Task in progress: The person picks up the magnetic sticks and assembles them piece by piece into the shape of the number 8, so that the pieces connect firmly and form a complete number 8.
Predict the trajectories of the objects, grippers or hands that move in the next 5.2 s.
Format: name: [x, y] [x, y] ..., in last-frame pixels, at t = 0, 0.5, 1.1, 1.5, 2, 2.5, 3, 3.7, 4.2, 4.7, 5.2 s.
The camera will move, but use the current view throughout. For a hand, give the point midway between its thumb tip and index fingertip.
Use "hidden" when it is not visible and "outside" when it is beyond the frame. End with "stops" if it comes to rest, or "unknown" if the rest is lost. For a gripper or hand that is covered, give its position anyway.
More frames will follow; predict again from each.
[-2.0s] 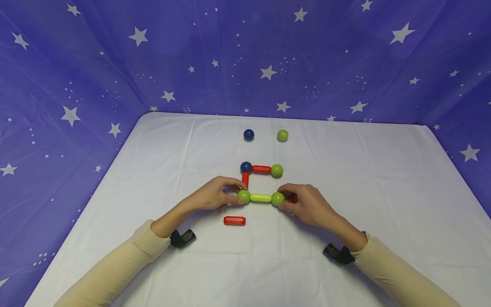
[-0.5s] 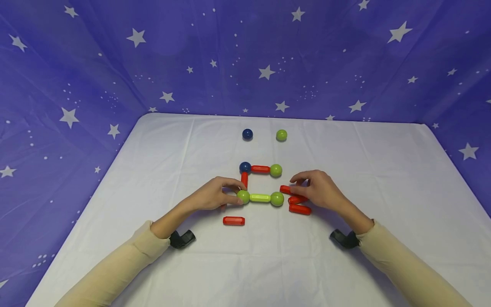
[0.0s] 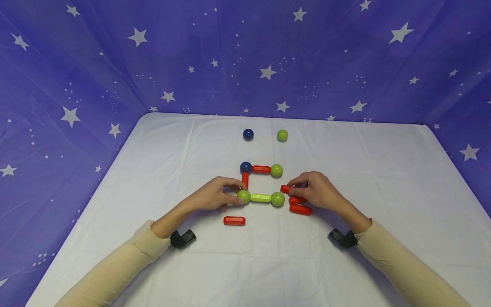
red magnetic stick: [291, 190] [289, 184] [287, 181] [284, 185] [283, 188] [281, 186] [279, 185] stops
right hand: [288, 191] [288, 183] [286, 178] [281, 182] [278, 186] [276, 190] [276, 185] [272, 182] stops

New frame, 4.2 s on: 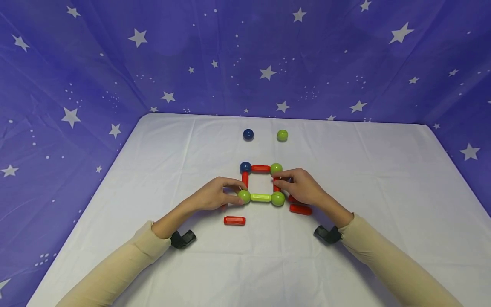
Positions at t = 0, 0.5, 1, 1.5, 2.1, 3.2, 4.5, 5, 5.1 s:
red magnetic stick: [235, 221] [235, 221] [235, 221] [235, 221] [235, 221] [235, 222] [232, 209] [240, 213] [242, 214]
left hand: [244, 199] [244, 199] [244, 198] [244, 198] [244, 198] [236, 223] [231, 208] [238, 213] [240, 213]
right hand: [272, 181] [272, 181] [272, 181] [274, 196] [275, 201] stops

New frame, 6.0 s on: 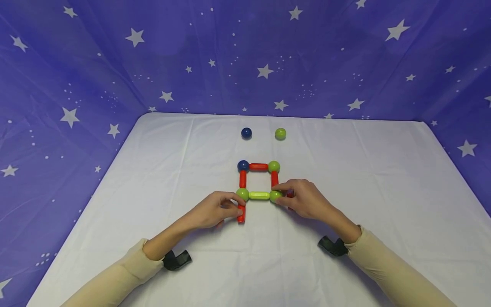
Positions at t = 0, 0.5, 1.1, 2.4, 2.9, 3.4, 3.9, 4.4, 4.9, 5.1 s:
blue magnetic ball: [246, 133] [246, 133] [246, 133] [246, 145] [235, 195] [237, 231] [238, 230] stops
left hand: [242, 212] [237, 204] [239, 133] [246, 144] [234, 196] [236, 233] [238, 232] stops

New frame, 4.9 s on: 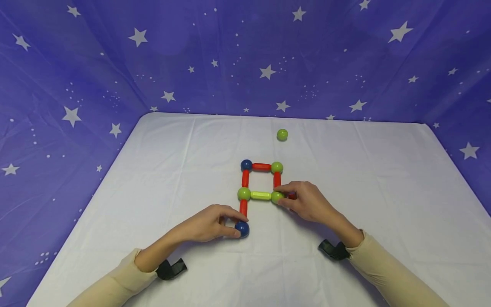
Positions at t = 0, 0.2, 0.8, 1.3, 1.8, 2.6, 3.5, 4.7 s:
red magnetic stick: hidden hidden hidden hidden [299, 207] [300, 208] [263, 230] [260, 231]
right hand: [275, 198] [275, 198] [275, 198] [275, 198] [290, 206] [302, 212] [264, 233] [260, 235]

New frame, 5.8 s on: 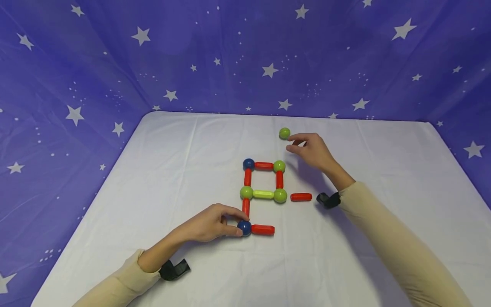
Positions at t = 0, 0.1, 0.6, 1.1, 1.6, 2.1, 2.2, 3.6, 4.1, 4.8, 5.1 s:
green magnetic ball: [285, 134] [285, 134] [284, 133] [283, 134] [281, 135] [285, 149] [284, 161] [282, 232] stops
right hand: [287, 145] [287, 139] [285, 131] [284, 132] [281, 133] [284, 150] [285, 161] [282, 235] [282, 234] [284, 229] [296, 202]

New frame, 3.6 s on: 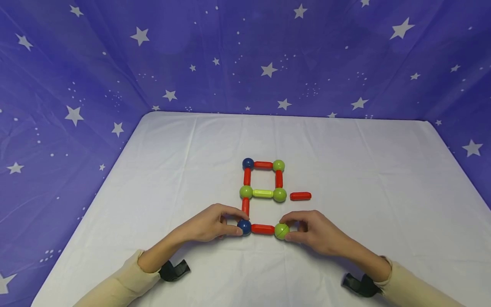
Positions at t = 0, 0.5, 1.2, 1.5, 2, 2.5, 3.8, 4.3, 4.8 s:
red magnetic stick: [301, 196] [301, 196] [301, 196] [301, 196] [301, 196] [301, 199] [290, 209] [288, 210] [284, 211]
right hand: [282, 234] [281, 233] [283, 228] [296, 201] [301, 195] [298, 201] [288, 210] [286, 209] [281, 213]

